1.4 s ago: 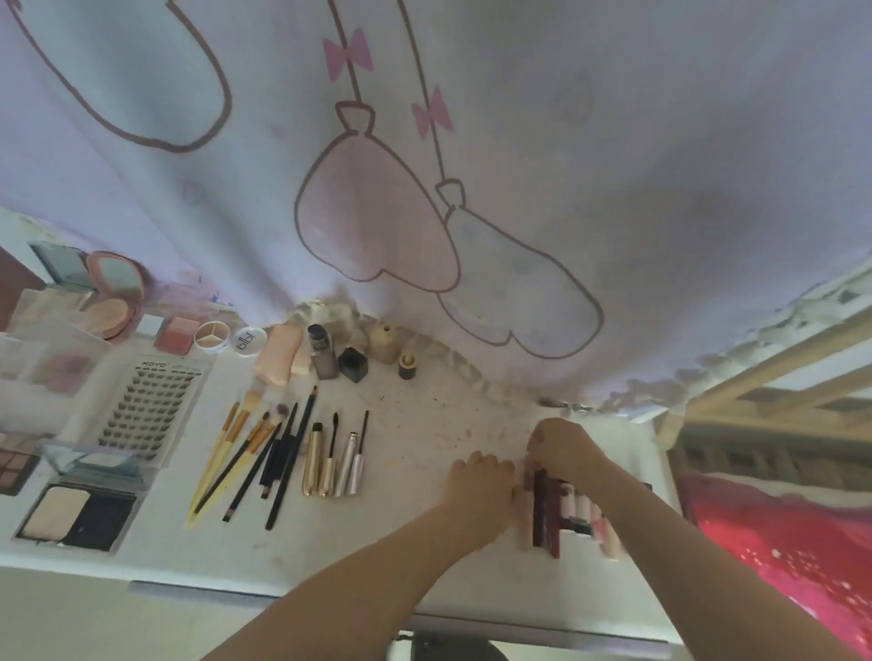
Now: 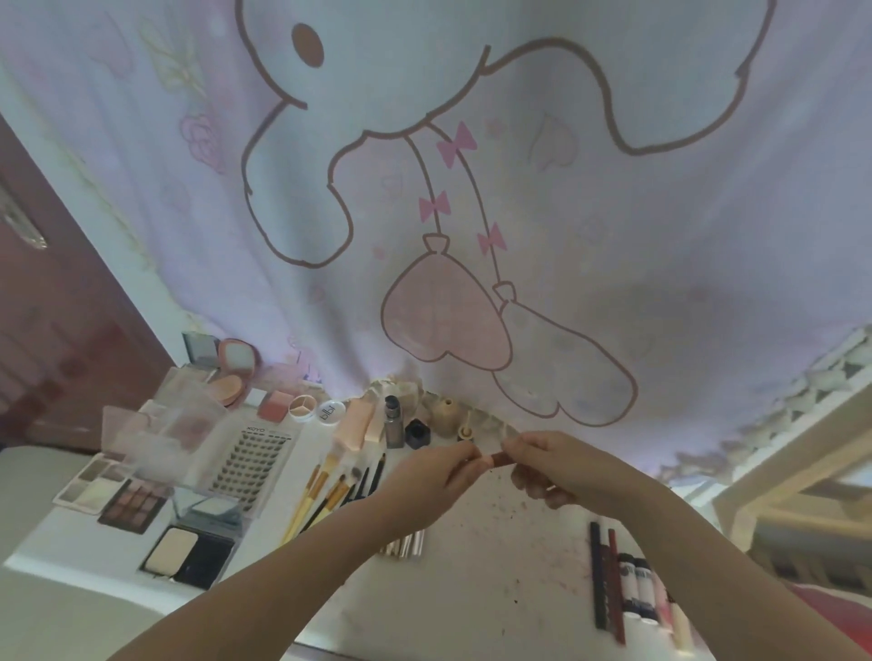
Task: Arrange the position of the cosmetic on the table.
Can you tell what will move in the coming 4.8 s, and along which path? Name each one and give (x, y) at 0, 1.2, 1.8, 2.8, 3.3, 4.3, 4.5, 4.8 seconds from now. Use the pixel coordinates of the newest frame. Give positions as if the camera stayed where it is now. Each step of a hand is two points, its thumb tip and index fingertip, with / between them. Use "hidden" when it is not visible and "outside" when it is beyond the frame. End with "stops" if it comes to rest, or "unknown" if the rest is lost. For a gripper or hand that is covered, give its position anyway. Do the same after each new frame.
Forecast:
slim peach lip gloss tube: (493, 462) (503, 463) (478, 482) (459, 499) (449, 507) stops
peach lip gloss wand: hidden hidden (523, 478) (454, 516) stops
black eyeliner pencil: (597, 574) (597, 574) (597, 574) (597, 574) (598, 559) (471, 494) (499, 503) (478, 510)
black eyeliner cap: hidden hidden hidden hidden hidden (544, 504) (529, 519) (496, 533)
left hand: (485, 457)/(474, 472) (496, 461)/(486, 469) (472, 477)/(458, 489) (445, 498)/(430, 497) (593, 554)/(570, 543) (463, 508)/(466, 510) (496, 514)/(482, 511) (473, 516)/(457, 514)
right hand: (496, 436)/(493, 465) (513, 439)/(510, 471) (535, 471)/(537, 481) (475, 510)/(486, 530) (597, 519)/(599, 527) (554, 509)/(540, 509) (525, 522)/(524, 531) (493, 524)/(503, 539)

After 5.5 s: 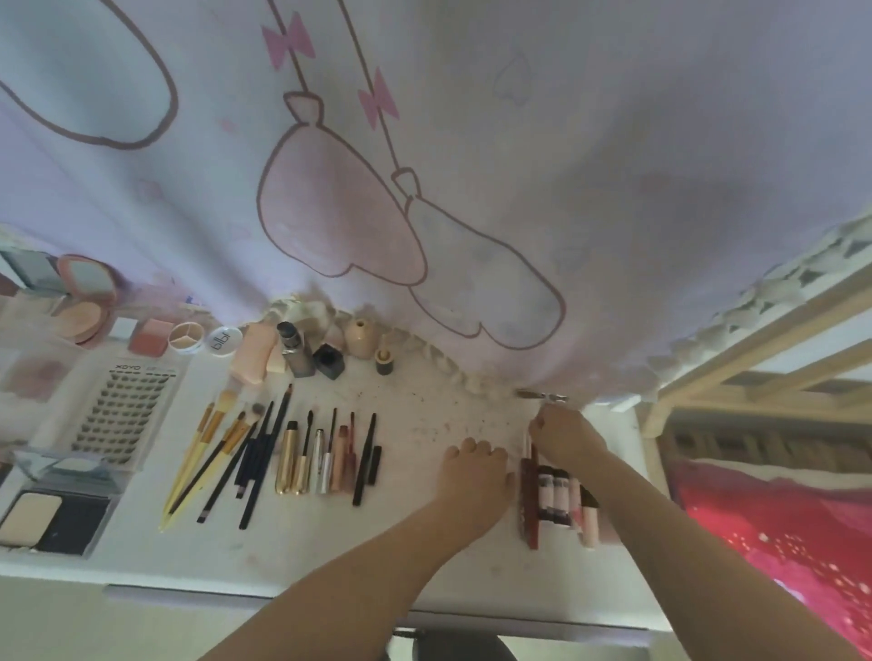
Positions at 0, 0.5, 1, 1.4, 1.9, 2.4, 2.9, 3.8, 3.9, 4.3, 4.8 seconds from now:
dark red lip gloss tube: (525, 497) (503, 456) (412, 437) (378, 438) (377, 429) (379, 425) (386, 428) (370, 433) (357, 422) (397, 442) (397, 446)
silver-handled lip gloss wand: hidden hidden hidden hidden hidden hidden hidden (436, 460) (455, 442) (421, 469) (409, 449)
left hand: (506, 464)/(490, 455) (502, 465)/(480, 462) (407, 427)/(399, 426) (383, 426)/(377, 422) (385, 416)/(378, 412) (387, 412)/(379, 409) (395, 414)/(386, 410) (376, 425)/(372, 426) (366, 418)/(365, 419) (406, 435)/(386, 437) (404, 425)/(387, 420)
right hand: (536, 418)/(539, 425) (502, 420)/(514, 436) (432, 410)/(437, 421) (405, 401)/(407, 422) (411, 392)/(414, 425) (414, 377)/(414, 418) (419, 393)/(419, 415) (473, 413)/(474, 418) (485, 414)/(481, 414) (435, 464)/(442, 475) (438, 445)/(446, 463)

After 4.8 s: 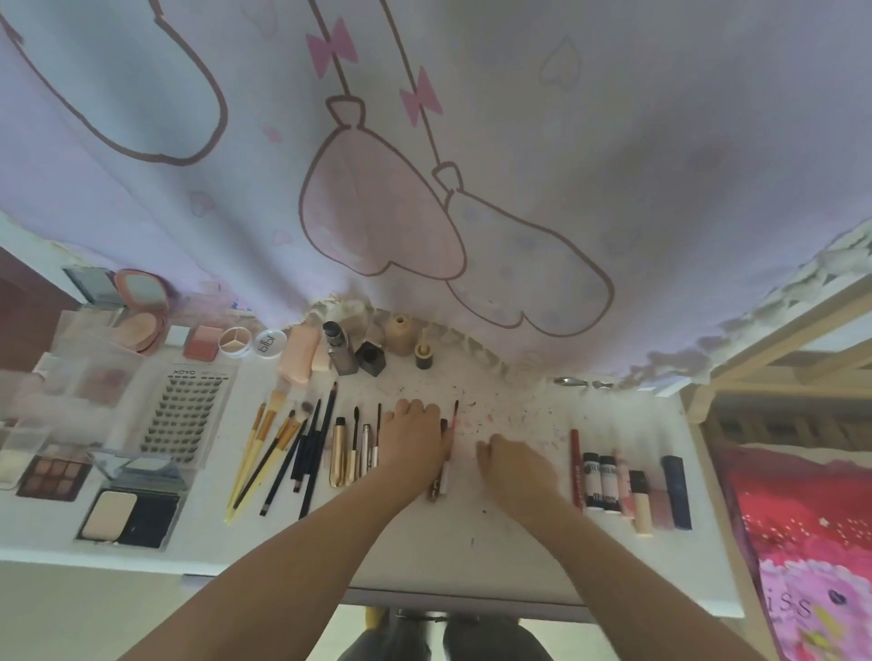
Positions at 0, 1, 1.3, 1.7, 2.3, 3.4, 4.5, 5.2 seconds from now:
red lip liner pencil: (576, 470) (524, 441) (509, 449) (472, 468) (470, 436) (486, 458) stops
red lip liner cap: hidden hidden hidden (513, 444) hidden (471, 451) stops
white and black lip tint bottle: (593, 481) (593, 481) (593, 481) (593, 481) (593, 481) (555, 429) (505, 435) (508, 430)
left hand: (447, 417)/(429, 413) (515, 447)/(500, 463) (498, 450)/(485, 473) (477, 454)/(472, 445) (455, 438)/(448, 439) (552, 438)/(538, 436) (508, 435)/(497, 436) (509, 428)/(498, 434)
right hand: (482, 436)/(491, 454) (524, 412)/(527, 432) (512, 422)/(511, 442) (516, 445)/(517, 440) (480, 437)/(487, 448) (545, 405)/(558, 435) (521, 422)/(517, 430) (550, 421)/(548, 424)

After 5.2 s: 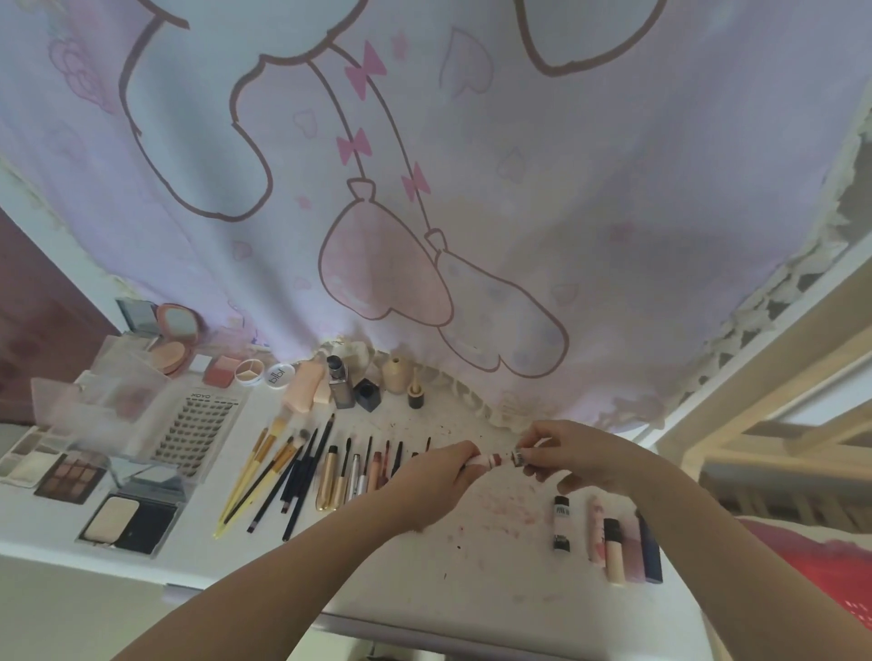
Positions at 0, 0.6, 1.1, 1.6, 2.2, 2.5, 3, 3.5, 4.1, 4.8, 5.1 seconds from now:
lip tint applicator cap: (519, 458) (501, 453) stops
white and black lip tint bottle: (561, 523) (561, 523) (561, 523) (542, 499) (507, 495) (499, 488) (474, 473) (472, 482) stops
lip tint applicator cap: hidden hidden hidden hidden hidden hidden (546, 472) (500, 483) stops
pink lipstick: (595, 530) (595, 530) (595, 530) (595, 530) (595, 530) (595, 530) (595, 530) (595, 530) (597, 535) (553, 515) (523, 539)
left hand: (483, 459)/(474, 467) (479, 451)/(476, 446) (478, 465)/(471, 451) (533, 507)/(517, 508) (505, 500)/(489, 512) (500, 493)/(492, 490) (475, 482)/(470, 469) (476, 484)/(471, 475) (564, 520)/(559, 515) (542, 515)/(532, 531) (514, 540)/(503, 551)
right hand: (519, 453)/(518, 457) (499, 461)/(501, 453) (558, 453)/(554, 457) (541, 475)/(554, 506) (515, 481)/(515, 484) (509, 476)/(508, 484) (547, 477)/(536, 479) (495, 489)/(496, 481) (586, 479)/(601, 485) (549, 492)/(559, 507) (522, 514)/(529, 552)

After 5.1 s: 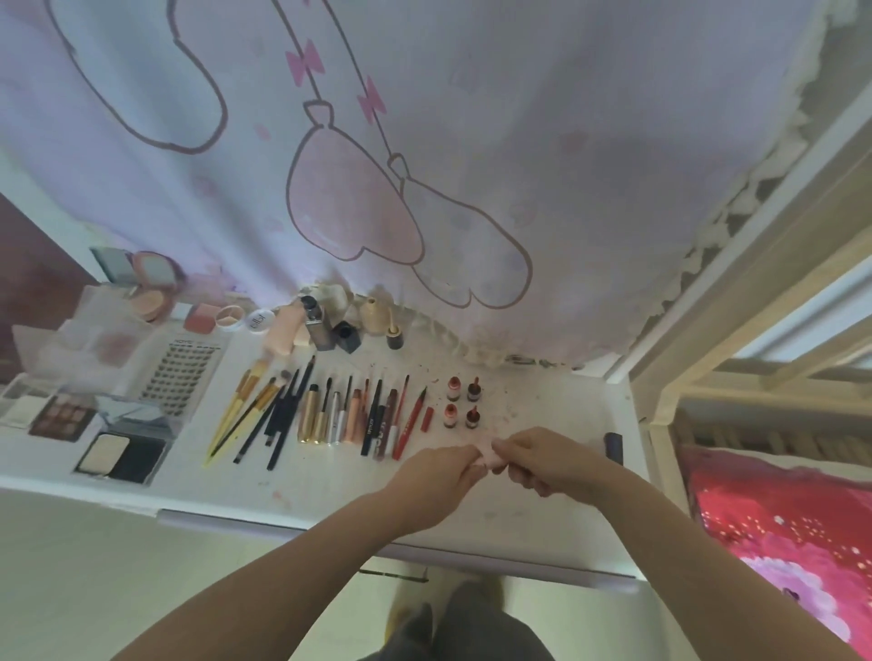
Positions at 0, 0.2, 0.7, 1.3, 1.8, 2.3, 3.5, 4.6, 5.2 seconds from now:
pink lipstick: (489, 458) (477, 467) (435, 445) (433, 438) (441, 439) stops
pink lipstick cap: hidden hidden (491, 441) (471, 441) stops
beige lip gloss bottle: (579, 474) (579, 474) (579, 474) (579, 474) (579, 474) (579, 474) (537, 435) (535, 439) (524, 396)
black lip gloss applicator cap: hidden hidden hidden hidden hidden hidden hidden (607, 411) (566, 405)
left hand: (482, 461)/(473, 472) (464, 473)/(457, 487) (439, 454)/(428, 457) (442, 437)/(437, 428) (440, 454)/(427, 418) (573, 458)/(561, 455) (545, 432)/(542, 437) (539, 427)/(538, 432) (529, 394)/(523, 394)
right hand: (489, 437)/(495, 470) (487, 455)/(494, 472) (476, 435)/(478, 438) (469, 441)/(468, 439) (495, 444)/(498, 424) (584, 422)/(583, 427) (541, 424)/(545, 432) (608, 414)/(593, 403) (568, 414)/(552, 400)

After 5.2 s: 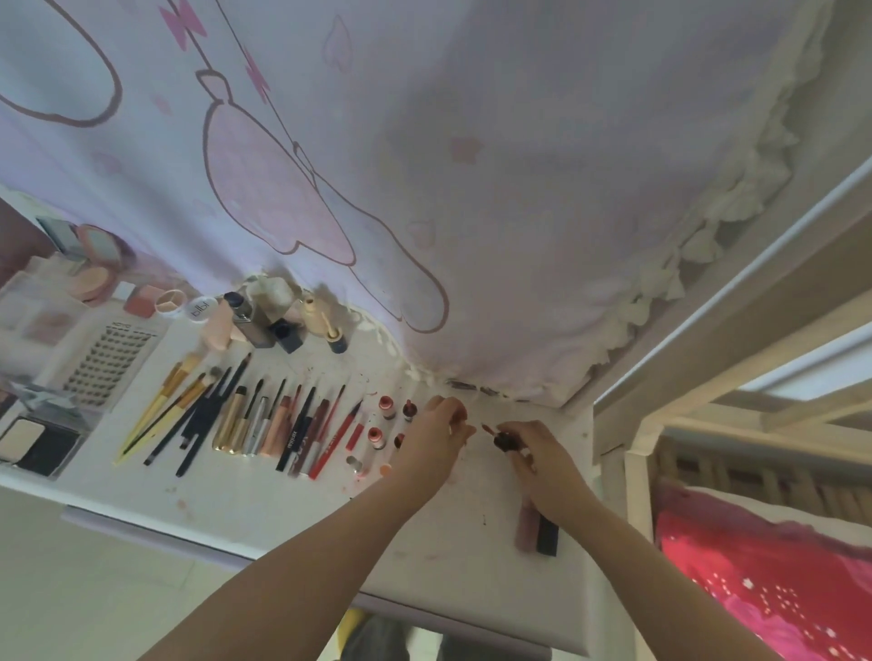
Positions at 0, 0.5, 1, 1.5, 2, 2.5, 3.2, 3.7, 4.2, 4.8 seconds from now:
black lip gloss applicator cap: (507, 440) (421, 462) (333, 484) (336, 496) (481, 467) (502, 439) stops
dusty pink square lip gloss: (527, 525) (527, 525) (527, 525) (527, 525) (527, 525) (527, 525) (530, 493) (484, 498) (497, 502) (467, 509)
dark navy rectangular lipstick: (548, 534) (548, 534) (548, 534) (548, 534) (548, 534) (548, 534) (548, 534) (556, 512) (547, 533) (530, 573)
left hand: (468, 423)/(461, 422) (478, 423)/(473, 393) (291, 537)/(291, 508) (337, 515)/(335, 502) (490, 466)/(488, 458) (508, 438)/(498, 427) (538, 492)/(513, 487) (481, 498)/(467, 483) (500, 504)/(483, 494) (467, 508)/(463, 525)
right hand: (509, 450)/(494, 431) (507, 452)/(491, 441) (424, 518)/(414, 513) (406, 531)/(405, 521) (444, 595)/(433, 562) (443, 598)/(431, 556) outside/(466, 615) (547, 500)/(558, 468) (507, 468)/(510, 487) (462, 487)/(456, 490)

